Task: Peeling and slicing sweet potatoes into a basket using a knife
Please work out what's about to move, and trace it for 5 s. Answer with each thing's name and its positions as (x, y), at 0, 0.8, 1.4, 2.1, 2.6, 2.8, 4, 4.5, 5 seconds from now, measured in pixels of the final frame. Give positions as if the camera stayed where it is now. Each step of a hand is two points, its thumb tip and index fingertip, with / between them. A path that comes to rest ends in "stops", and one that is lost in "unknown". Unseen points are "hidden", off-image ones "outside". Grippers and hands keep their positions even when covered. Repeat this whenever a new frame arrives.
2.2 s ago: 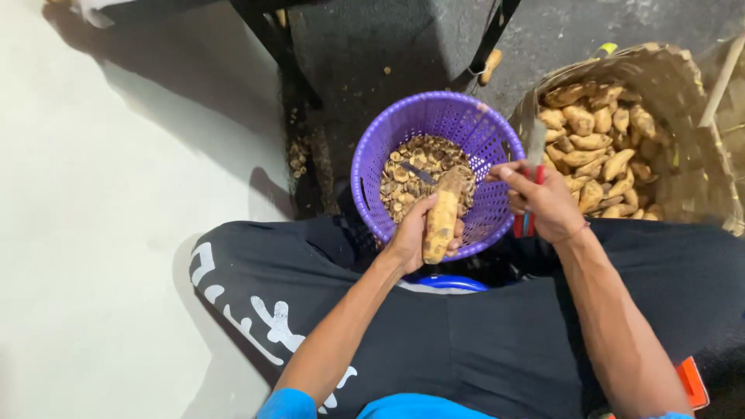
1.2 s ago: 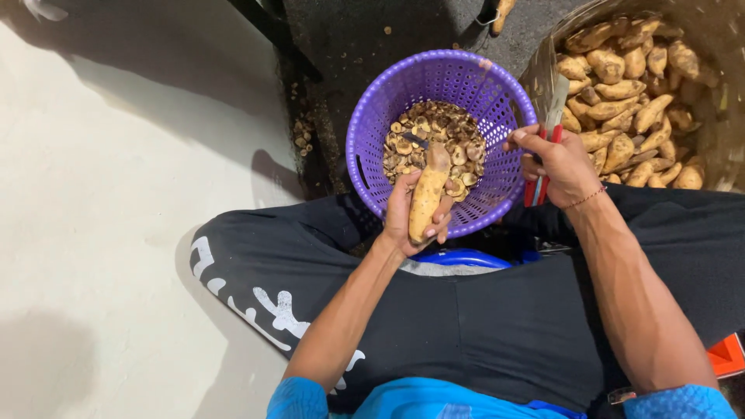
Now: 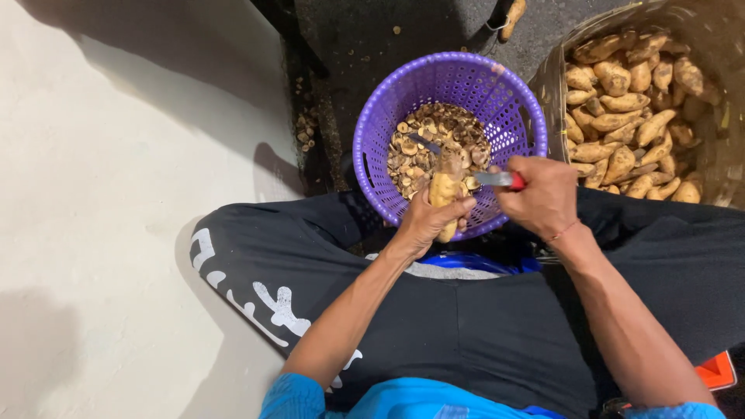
red-handled knife: (514, 179) (483, 196) (482, 197) (482, 196) (484, 196) (486, 194) (500, 187) (532, 161) (533, 161)
left hand: (475, 202)/(463, 196) (482, 214)/(461, 213) (470, 217)/(456, 208) (463, 215)/(455, 210) (469, 211)/(453, 200) (467, 217)/(455, 212) (472, 238)/(469, 235) (468, 228)/(467, 206) (570, 248)/(548, 184)
right hand: (496, 176)/(518, 189) (474, 198)/(486, 195) (472, 197)/(482, 195) (472, 197)/(480, 197) (477, 196)/(482, 200) (477, 196)/(485, 199) (488, 188)/(501, 188) (523, 166)/(531, 173) (524, 166)/(532, 175)

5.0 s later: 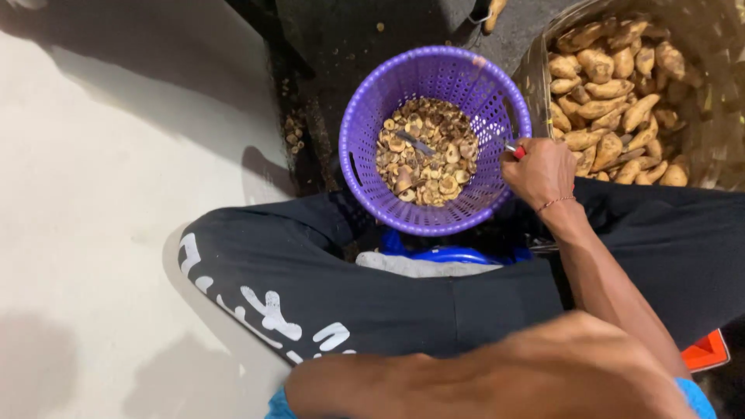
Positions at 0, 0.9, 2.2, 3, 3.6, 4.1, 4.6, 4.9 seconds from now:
red-handled knife: (520, 151) (513, 175) (501, 175) (481, 193) (521, 162) (519, 148) (481, 188) (479, 189)
long sweet potato with a dark end: (448, 193) (460, 182) (440, 190) (436, 202) (447, 211) (438, 189) stops
left hand: (556, 237)/(531, 174) (489, 203)/(473, 162) (459, 208)/(447, 197) (463, 209)/(443, 198) (462, 221)/(446, 208) (460, 200)/(434, 184) (455, 210)/(439, 196) (454, 207)/(442, 194)
right hand: (511, 158)/(519, 166) (488, 143)/(481, 168) (477, 167)/(499, 184) (468, 180)/(479, 193) (506, 165)/(518, 167) (502, 147)/(518, 161) (466, 186)/(484, 191) (467, 193)/(481, 190)

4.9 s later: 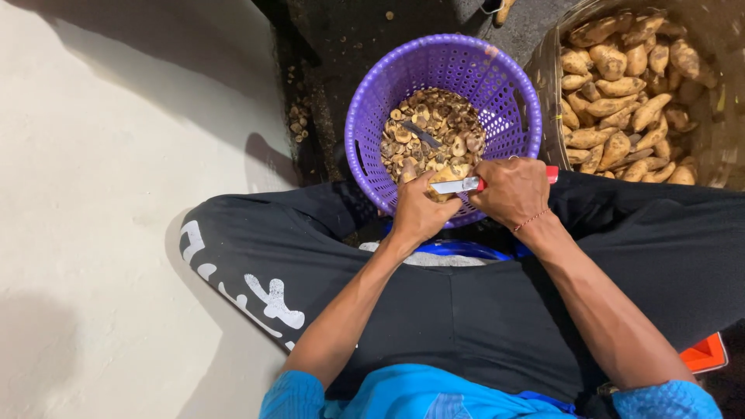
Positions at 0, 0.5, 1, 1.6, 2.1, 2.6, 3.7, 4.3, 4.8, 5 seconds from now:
red-handled knife: (484, 183) (511, 161) (483, 189) (497, 171) (481, 190) (509, 162) (505, 165) (484, 186) stops
long sweet potato with a dark end: (441, 185) (450, 196) (443, 186) (442, 186) (444, 187) (450, 202) (451, 209) (439, 188) stops
left hand: (460, 199)/(448, 185) (464, 211)/(453, 201) (461, 202)/(453, 186) (460, 206)/(450, 194) (463, 204)/(456, 186) (467, 216)/(460, 207) (466, 221)/(455, 211) (459, 202)/(451, 191) (458, 206)/(453, 196) (456, 209)/(451, 202)
right hand: (472, 186)/(486, 184) (498, 167)/(513, 170) (469, 188)/(484, 192) (483, 176)/(501, 179) (467, 187)/(480, 192) (499, 163)/(512, 170) (495, 171)/(508, 175) (471, 176)/(487, 189) (464, 185)/(476, 189) (469, 184)/(482, 186)

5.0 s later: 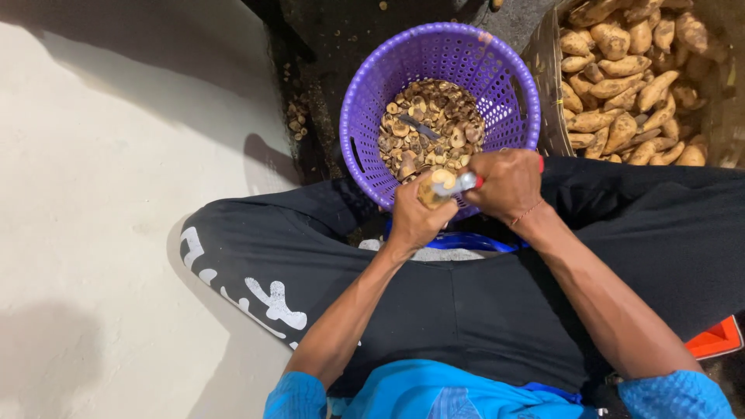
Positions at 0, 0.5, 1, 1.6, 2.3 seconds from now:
red-handled knife: (481, 180) (507, 143) (503, 146) (503, 145) (470, 181)
long sweet potato with a dark end: (436, 187) (434, 187) (434, 190) (424, 175) (418, 172)
left hand: (454, 205)/(448, 198) (448, 181)/(444, 163) (437, 167)/(444, 165) (414, 156)/(444, 163) (409, 157)/(433, 166)
right hand: (468, 178)/(481, 179) (499, 153)/(508, 160) (496, 154)/(503, 161) (491, 153)/(502, 163) (446, 187)/(434, 154)

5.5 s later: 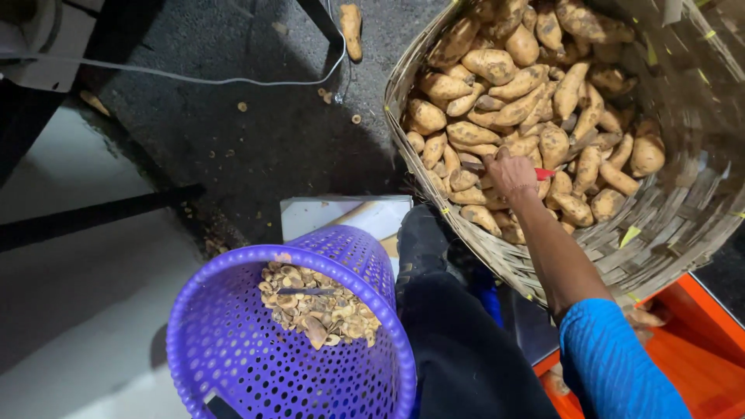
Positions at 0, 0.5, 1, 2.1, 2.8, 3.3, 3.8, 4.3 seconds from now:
red-handled knife: (536, 173) (546, 156) (518, 171) outside outside outside outside outside
plump tapered sweet potato: hidden (520, 164) (381, 229) outside outside outside stops
right hand: (500, 167)/(491, 160) (521, 160)/(533, 153) (393, 203)/(440, 198) outside outside outside outside outside

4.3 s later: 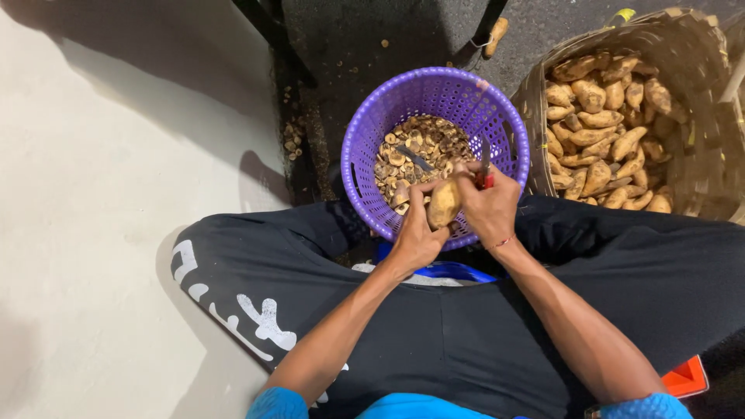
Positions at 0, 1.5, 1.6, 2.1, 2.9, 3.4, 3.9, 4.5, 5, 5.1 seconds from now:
red-handled knife: (487, 178) (481, 177) (484, 177) (464, 190) (498, 170) (498, 171) (492, 169) (485, 173) (499, 169) (496, 171)
plump tapered sweet potato: (445, 203) (444, 220) (448, 220) (437, 197) (459, 212) (457, 213) (456, 211) (449, 211) (458, 200) (452, 200)
left hand: (463, 228)/(441, 186) (435, 194)/(453, 221) (439, 192)/(455, 224) (420, 187)/(437, 204) (467, 217)/(468, 218) (473, 241)/(460, 203) (451, 204)/(468, 207) (445, 194)/(455, 216) (455, 206)/(460, 177) (466, 215)/(457, 178)
right hand: (454, 167)/(456, 170) (461, 173)/(463, 190) (464, 169)/(467, 190) (427, 194)/(443, 160) (465, 165)/(469, 183) (471, 166)/(473, 184) (473, 161)/(468, 179) (464, 161)/(461, 182) (476, 159)/(473, 178) (474, 160)/(472, 181)

